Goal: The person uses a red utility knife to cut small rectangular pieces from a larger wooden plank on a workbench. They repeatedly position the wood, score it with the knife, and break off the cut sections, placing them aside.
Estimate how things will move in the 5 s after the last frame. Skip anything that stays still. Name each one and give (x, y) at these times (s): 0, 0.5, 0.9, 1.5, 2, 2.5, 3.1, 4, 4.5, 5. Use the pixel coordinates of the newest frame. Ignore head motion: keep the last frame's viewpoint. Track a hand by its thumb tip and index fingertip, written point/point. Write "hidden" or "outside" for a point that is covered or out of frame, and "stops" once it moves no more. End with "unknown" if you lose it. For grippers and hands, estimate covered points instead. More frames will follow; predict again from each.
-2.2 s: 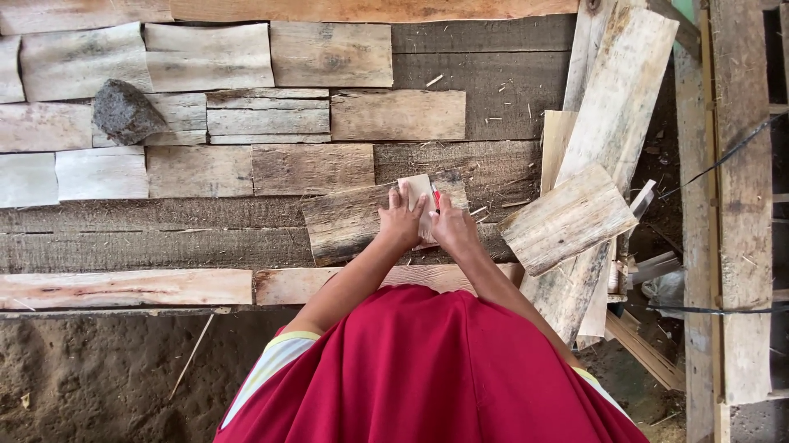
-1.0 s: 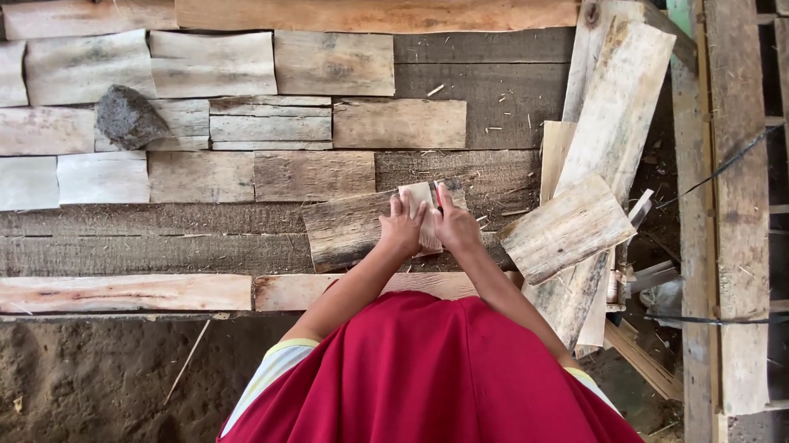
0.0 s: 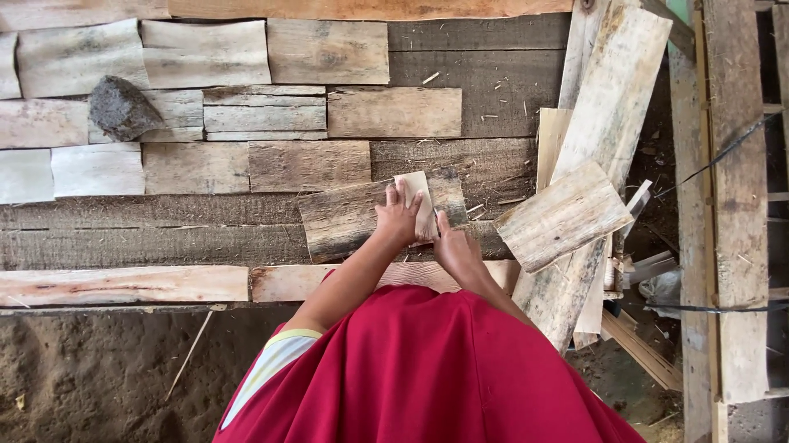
red utility knife: (438, 223) (445, 238) (423, 187) (424, 208) (435, 236) (425, 193) (426, 206) (438, 242) (497, 201) (489, 219)
small pale wood strip: (417, 202) (414, 206) (412, 201) (412, 201) (416, 204) (415, 203) (415, 200) (415, 204) (417, 206) (432, 194)
left hand: (421, 241)/(417, 195) (421, 240)/(417, 196) (422, 241)/(418, 194) (423, 241)/(418, 195) (420, 239)/(418, 195) (422, 242)/(419, 195) (423, 241)/(418, 195) (418, 241)/(416, 197) (416, 235)/(417, 193) (402, 217)/(403, 177)
right hand: (432, 236)/(439, 213) (444, 251)/(449, 228) (424, 202)/(430, 176) (428, 225)/(435, 201) (439, 257)/(447, 233) (432, 209)/(438, 183) (430, 225)/(437, 202) (439, 269)/(445, 241) (477, 214)/(484, 188) (431, 225)/(442, 197)

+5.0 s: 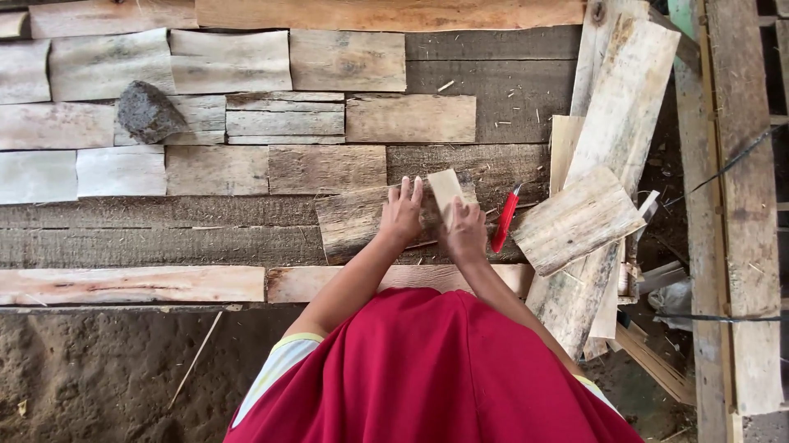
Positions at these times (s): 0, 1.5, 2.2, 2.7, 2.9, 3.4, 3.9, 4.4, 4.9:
red utility knife: (505, 219) (505, 219) (505, 219) (516, 202) (512, 208) (509, 222) (488, 218) (514, 223) (449, 247)
small pale wood strip: (449, 197) (485, 178) (495, 172) stops
grey-streaked wood veneer sheet: (374, 223) (386, 220) (370, 223) (395, 223) (407, 238) (409, 242) (410, 238) (425, 196) (381, 233)
small weathered veneer offcut: hidden (470, 213) (469, 196) stops
left hand: (417, 220)/(419, 181) (434, 182)/(420, 185) (424, 184)/(415, 187) (459, 220)/(462, 214) (457, 253)/(468, 244) (357, 220)/(351, 209) (343, 222)/(337, 220) (359, 221)/(354, 208) (309, 226)/(290, 209)
right hand: (446, 228)/(457, 201) (462, 202)/(470, 195) (472, 213)/(475, 205) (498, 221)/(506, 215) (497, 230)/(518, 213) (496, 233)/(504, 235) (478, 238)/(481, 231) (488, 221)/(505, 216) (448, 224)/(462, 225)

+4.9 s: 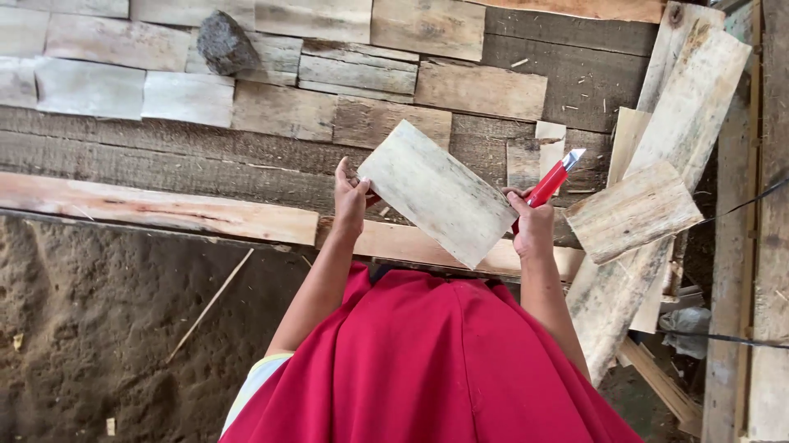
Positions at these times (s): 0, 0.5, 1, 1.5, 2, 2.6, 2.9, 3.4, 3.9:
red utility knife: (549, 183) (552, 211) (651, 245) (661, 234) (699, 247) (338, 216) (328, 160) (186, 163) (65, 103)
grey-streaked wood veneer sheet: (438, 193) (450, 193) (534, 211) (536, 193) (517, 181) (323, 130) (198, 159) (90, 192) outside
tan wood veneer sheet: (634, 212) (634, 212) (634, 212) (634, 212) (657, 212) (386, 151) (276, 163) (174, 177) (89, 134)
left hand: (365, 179)/(346, 160) (435, 203)/(438, 199) (525, 218)/(519, 215) (526, 207)/(522, 205) (504, 195)/(502, 191) (360, 180)/(367, 176) (261, 202)/(267, 195) (182, 224)/(173, 214) (44, 179)/(52, 177)
right hand: (509, 190)/(524, 192) (515, 209)/(529, 219) (605, 254)/(631, 259) (604, 243)/(641, 254) (627, 248)/(662, 250) (366, 212)/(378, 201) (329, 178)/(351, 176) (217, 180)/(231, 170) (130, 134)/(138, 122)

